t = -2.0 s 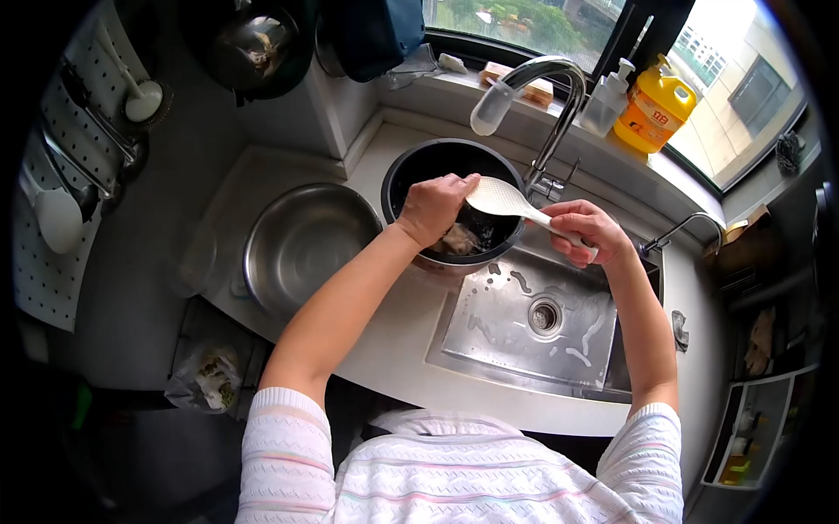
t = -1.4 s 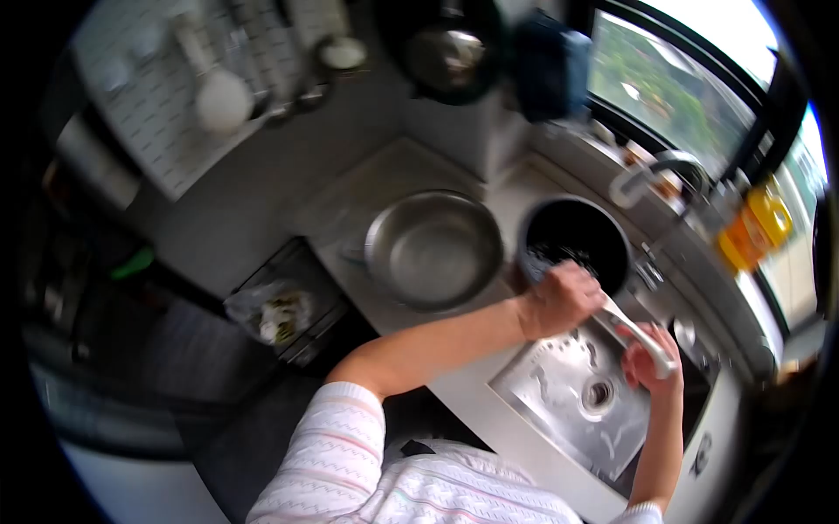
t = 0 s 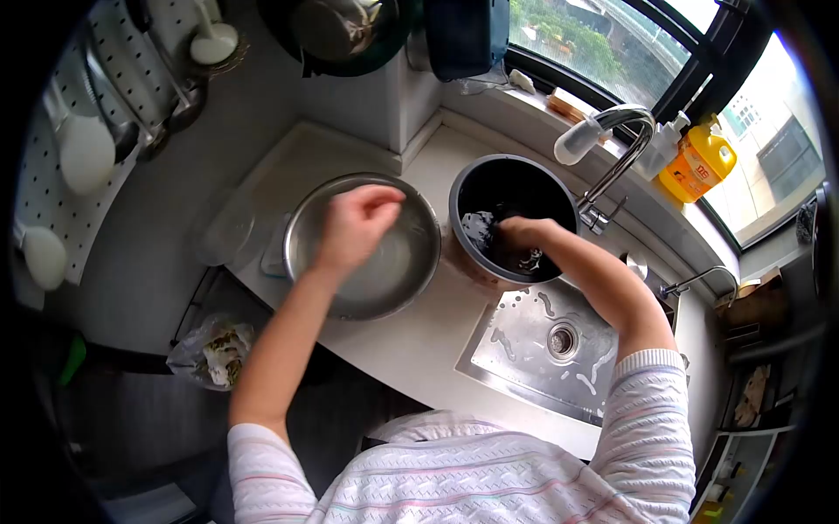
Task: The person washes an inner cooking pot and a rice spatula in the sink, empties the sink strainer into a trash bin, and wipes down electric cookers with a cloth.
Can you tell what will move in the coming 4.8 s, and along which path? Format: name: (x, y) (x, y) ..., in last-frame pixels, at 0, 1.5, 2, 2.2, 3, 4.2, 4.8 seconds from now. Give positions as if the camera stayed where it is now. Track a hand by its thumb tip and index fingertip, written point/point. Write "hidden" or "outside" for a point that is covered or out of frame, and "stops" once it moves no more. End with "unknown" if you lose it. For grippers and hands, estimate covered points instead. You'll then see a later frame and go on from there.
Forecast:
brown dishcloth: (505, 245) (487, 219) (522, 238) (511, 260) (487, 229) (486, 256) (530, 213)
left hand: (392, 204)/(399, 199) (467, 168)/(468, 170) stops
right hand: (503, 246)/(502, 243) (478, 224)/(474, 225) (510, 238)/(519, 235) (500, 264)/(504, 261) (480, 238)/(479, 238) (475, 272)/(475, 271) (523, 216)/(525, 217)

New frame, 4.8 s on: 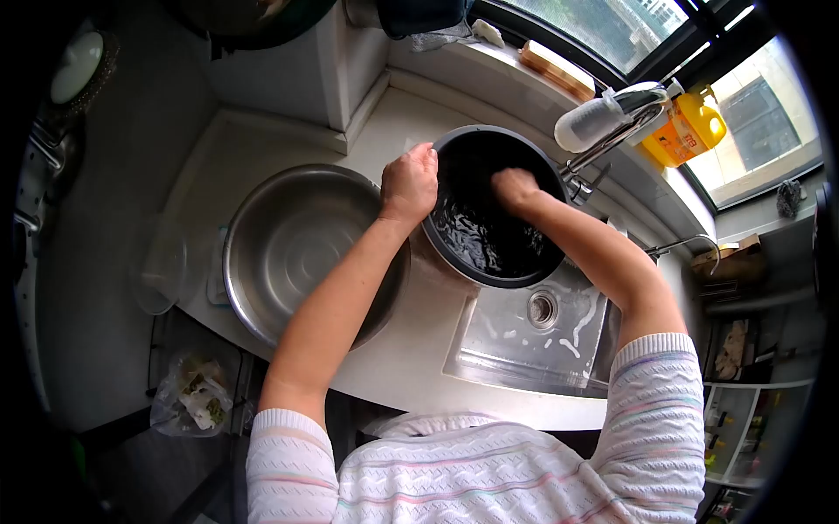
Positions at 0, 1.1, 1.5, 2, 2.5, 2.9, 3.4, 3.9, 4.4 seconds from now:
brown dishcloth: (505, 187) (479, 162) (467, 151) (497, 260) (457, 229) (494, 229) (451, 225) (507, 182) (456, 190)
right hand: (498, 193)/(499, 192) (424, 197)/(420, 203) (476, 141)/(469, 135) (483, 272)/(482, 276) (450, 247)/(439, 243) (499, 240)/(502, 237) (444, 242)/(440, 244) (517, 186)/(515, 180) (434, 203)/(434, 199)

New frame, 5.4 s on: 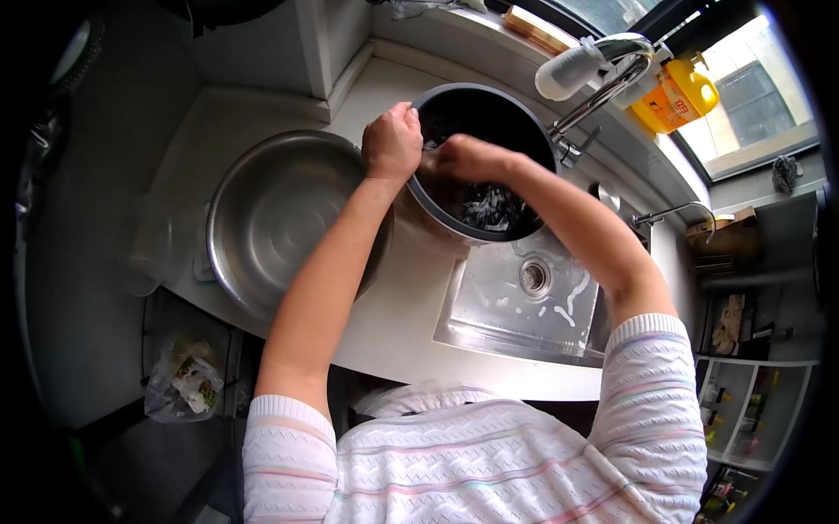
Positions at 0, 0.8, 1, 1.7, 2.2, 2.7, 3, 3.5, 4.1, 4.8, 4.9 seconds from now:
brown dishcloth: (439, 168) (523, 172) (630, 199) (577, 301) (569, 292) (565, 314) (552, 303) (533, 288) (523, 313) (523, 310) (530, 312)
round steel drain cover: (607, 196) (607, 196) (607, 196) (607, 196) (607, 196) (607, 196) (607, 196) (607, 196) (613, 245) hidden hidden
left hand: (413, 107)/(409, 105) (466, 133)/(466, 87) (604, 224)/(613, 183) (578, 319)/(581, 303) (584, 304)/(570, 285) (572, 316)/(572, 309) (555, 320)/(559, 313) (528, 290)/(530, 283) (524, 319)/(523, 314) (519, 315)/(524, 312) (527, 318)/(532, 313)
right hand: (438, 174)/(439, 172) (549, 167)/(533, 159) (654, 208)/(638, 192) (587, 305)/(583, 291) (567, 307)/(561, 301) (567, 317)/(564, 293) (551, 303)/(551, 294) (601, 228)/(597, 229) (617, 250)/(615, 248) (708, 332)/(705, 331) (707, 331)/(705, 329)

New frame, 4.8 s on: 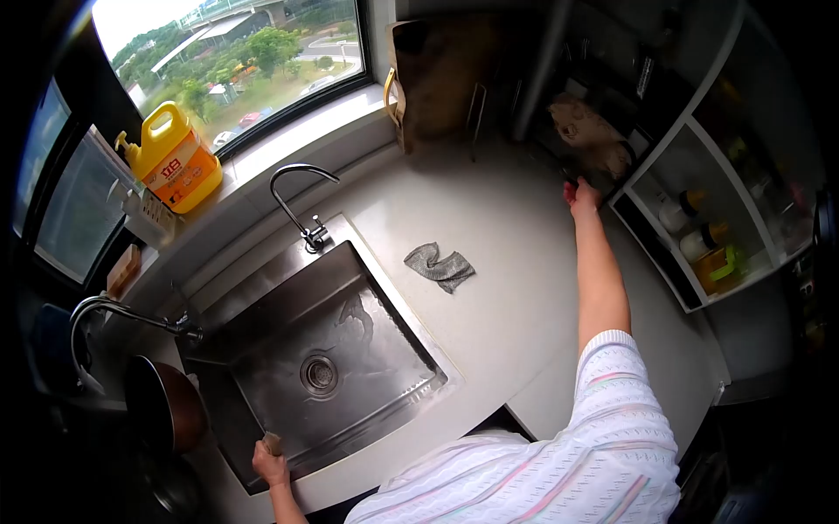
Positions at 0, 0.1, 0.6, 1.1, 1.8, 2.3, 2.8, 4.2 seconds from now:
black and copper inner cooking pot: (166, 403) (166, 403) (166, 403) (166, 403) (162, 403) (171, 397) (260, 390) (314, 368)
brown dishcloth: (271, 444) (272, 443) (305, 415) (210, 429) (116, 426) (120, 413) (177, 373) (260, 333)
left hand: (274, 448)/(268, 447) (277, 447)/(271, 445) (330, 423)/(323, 426) (341, 427)/(334, 422) (124, 428)/(116, 424) (136, 421)/(130, 415) (197, 391)/(192, 387) (266, 356)/(261, 346)
right hand: (578, 175)/(576, 177) (582, 170)/(579, 170) (462, 246)/(456, 235) (331, 402)/(327, 398) (168, 399)/(175, 403) (188, 390)/(193, 399) (300, 384)/(294, 393) (368, 376)/(357, 382)

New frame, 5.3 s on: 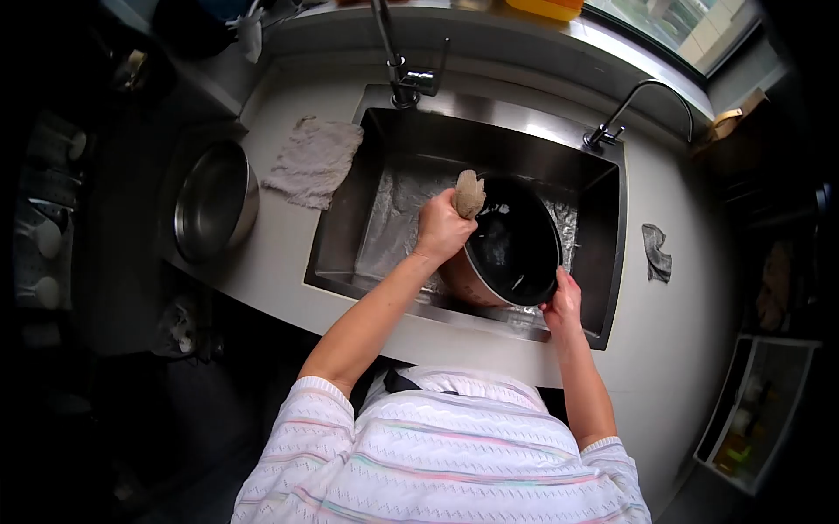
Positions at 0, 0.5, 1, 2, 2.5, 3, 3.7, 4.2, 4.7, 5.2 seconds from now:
black and copper inner cooking pot: (501, 244) (468, 219) (462, 232) (473, 217) (469, 210) (413, 199) (354, 186) (306, 119) (309, 129) (309, 129)
brown dishcloth: (468, 195) (395, 240) (386, 227) (555, 248) (557, 272) (329, 166) (244, 173) (228, 123) (246, 208) (293, 273)
left hand: (467, 216)/(465, 198) (417, 256)/(412, 261) (401, 247)/(399, 241) (525, 237)/(535, 210) (527, 257)/(545, 227) (351, 181)/(350, 168) (272, 187)/(266, 160) (245, 132)/(243, 133) (264, 203)/(254, 187) (298, 270)/(291, 258)
right hand: (561, 264)/(549, 270) (491, 169)/(505, 182) (508, 218)/(514, 230) (462, 267)/(460, 272) (441, 246)/(439, 249) (455, 242)/(453, 245) (401, 210)/(402, 200) (334, 115)/(338, 113) (432, 221)/(434, 225) (400, 260)/(402, 258)

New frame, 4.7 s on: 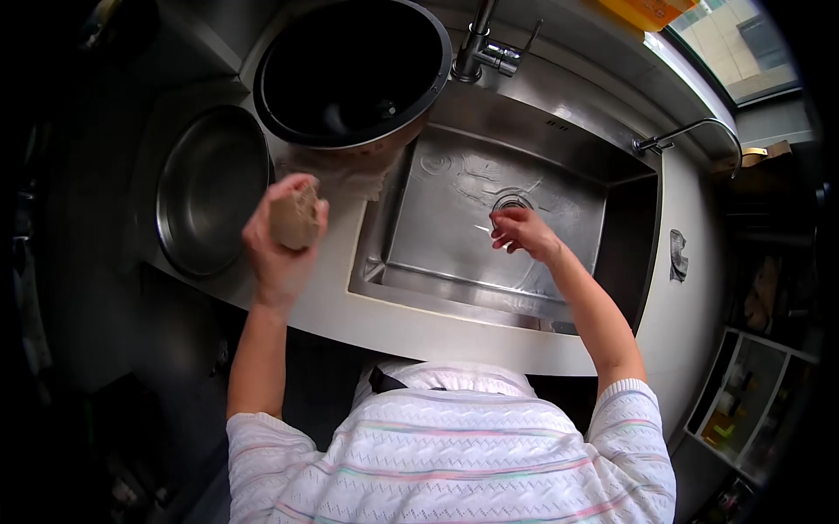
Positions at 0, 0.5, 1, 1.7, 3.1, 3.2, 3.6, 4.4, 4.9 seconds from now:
brown dishcloth: (295, 216) (339, 284) (341, 277) (343, 275) stops
left hand: (323, 208)/(308, 185) (343, 278)/(337, 265) (348, 275)/(336, 260) (349, 274)/(337, 258) (345, 273)/(333, 260) (345, 273)/(333, 260) (347, 274)/(334, 260) (345, 272)/(331, 260) (345, 273)/(328, 265)
right hand: (496, 218)/(492, 219) (444, 252)/(441, 247) (500, 181)/(498, 176) (467, 219)/(465, 213) (523, 218)/(516, 209) (527, 224)/(518, 211) (528, 242)/(520, 228) (514, 217)/(521, 220) (514, 238)/(524, 231)

